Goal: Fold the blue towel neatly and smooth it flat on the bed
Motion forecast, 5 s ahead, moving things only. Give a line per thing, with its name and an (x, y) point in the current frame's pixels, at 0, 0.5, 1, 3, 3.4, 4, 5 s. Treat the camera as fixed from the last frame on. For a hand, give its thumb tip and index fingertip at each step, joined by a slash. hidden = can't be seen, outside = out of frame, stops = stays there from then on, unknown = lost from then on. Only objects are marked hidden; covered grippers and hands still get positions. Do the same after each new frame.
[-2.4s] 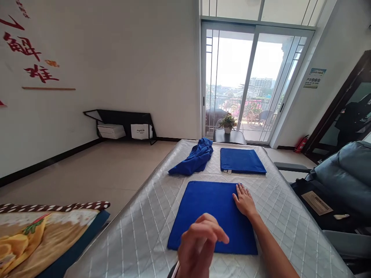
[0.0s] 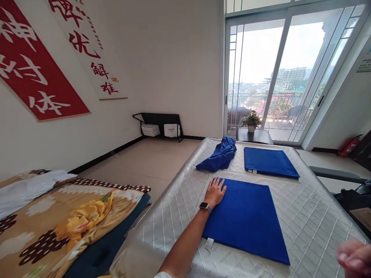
left hand: (226, 188)/(224, 179) (226, 188)/(224, 181) (266, 197)/(265, 189) unknown

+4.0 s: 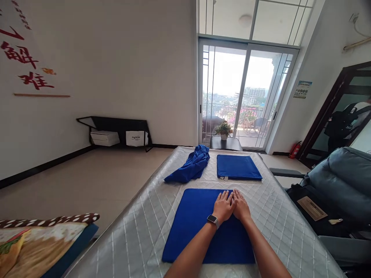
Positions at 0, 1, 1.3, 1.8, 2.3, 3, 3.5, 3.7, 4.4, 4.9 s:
left hand: (235, 202)/(234, 193) (195, 198)/(186, 191) (238, 212)/(236, 200) (203, 211)/(197, 199) (198, 213)/(190, 200) (205, 242)/(202, 220) (190, 243)/(182, 223) (202, 234)/(190, 217) (201, 215)/(194, 202) (193, 215)/(185, 203)
right hand: (233, 200)/(234, 191) (231, 207)/(235, 197) (233, 210)/(234, 198) (232, 207)/(235, 197) (233, 228)/(236, 214) (233, 237)/(237, 222) (234, 233)/(238, 219) (232, 219)/(237, 207) (233, 220)/(236, 208) (229, 197)/(233, 189)

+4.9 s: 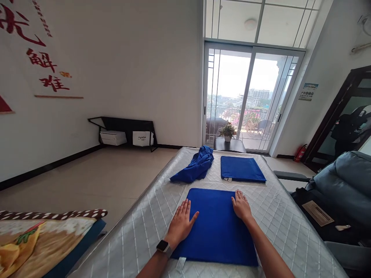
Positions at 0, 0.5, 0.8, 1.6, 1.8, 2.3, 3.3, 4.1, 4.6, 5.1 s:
left hand: (197, 214)/(189, 202) (243, 201)/(239, 192) (234, 200)/(230, 192) (203, 196)/(197, 188) (203, 196)/(197, 188) (203, 196)/(197, 188) (204, 197)/(197, 189) (203, 197)/(197, 189) (243, 206)/(243, 197) (207, 200)/(203, 191)
right hand: (233, 198)/(236, 191) (236, 204)/(235, 193) (235, 200)/(237, 192) (234, 199)/(237, 192) (234, 199)/(237, 191) (234, 199)/(237, 191) (234, 200)/(237, 192) (234, 202)/(237, 193) (236, 208)/(236, 196) (233, 203)/(236, 194)

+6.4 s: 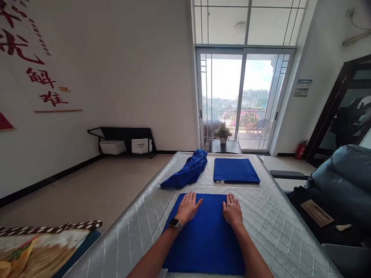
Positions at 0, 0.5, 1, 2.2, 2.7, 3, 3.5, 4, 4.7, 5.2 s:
left hand: (203, 200)/(197, 193) (224, 204)/(220, 195) (194, 203)/(189, 193) (200, 205)/(197, 194) (227, 217)/(225, 204) (199, 215)/(196, 203) (184, 215)/(179, 203) (186, 214)/(179, 200) (208, 235)/(208, 216) (173, 249)/(167, 227)
right hand: (224, 203)/(228, 194) (226, 204)/(228, 195) (225, 203)/(228, 194) (225, 213)/(229, 203) (227, 216)/(229, 204) (225, 214)/(230, 203) (227, 214)/(231, 204) (225, 234)/(230, 219) stops

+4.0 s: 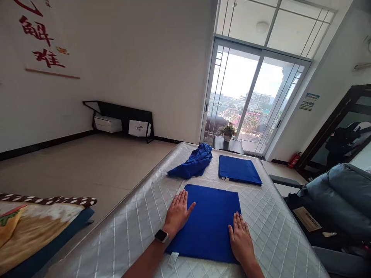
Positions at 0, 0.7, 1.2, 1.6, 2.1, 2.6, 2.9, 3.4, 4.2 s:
left hand: (195, 206)/(189, 192) (217, 228)/(216, 210) (182, 237)/(177, 215) (183, 238)/(177, 215) (228, 276)/(229, 244) (180, 271)/(178, 242) (181, 271)/(178, 243) outside/(191, 253) (191, 237)/(189, 215)
right hand: (231, 229)/(235, 216) (231, 229)/(234, 216) (231, 231)/(235, 218) (232, 252)/(235, 236) (231, 251)/(234, 236) (232, 252)/(236, 235) (234, 249)/(236, 233) (230, 228)/(232, 216) (230, 228)/(233, 216)

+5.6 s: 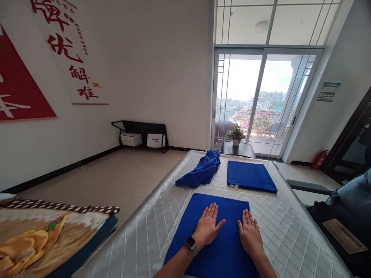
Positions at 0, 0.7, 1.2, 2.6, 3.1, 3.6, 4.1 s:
left hand: (223, 222)/(219, 207) (200, 217)/(194, 203) (200, 217)/(193, 204) (201, 203)/(195, 193) (201, 203)/(195, 194) (199, 204)/(195, 194) (247, 223)/(245, 212)
right hand: (240, 223)/(244, 212) (239, 214)/(243, 204) (238, 210)/(242, 201) (239, 211)/(242, 201) (239, 211)/(241, 201) (237, 220)/(241, 210) (240, 224)/(240, 210)

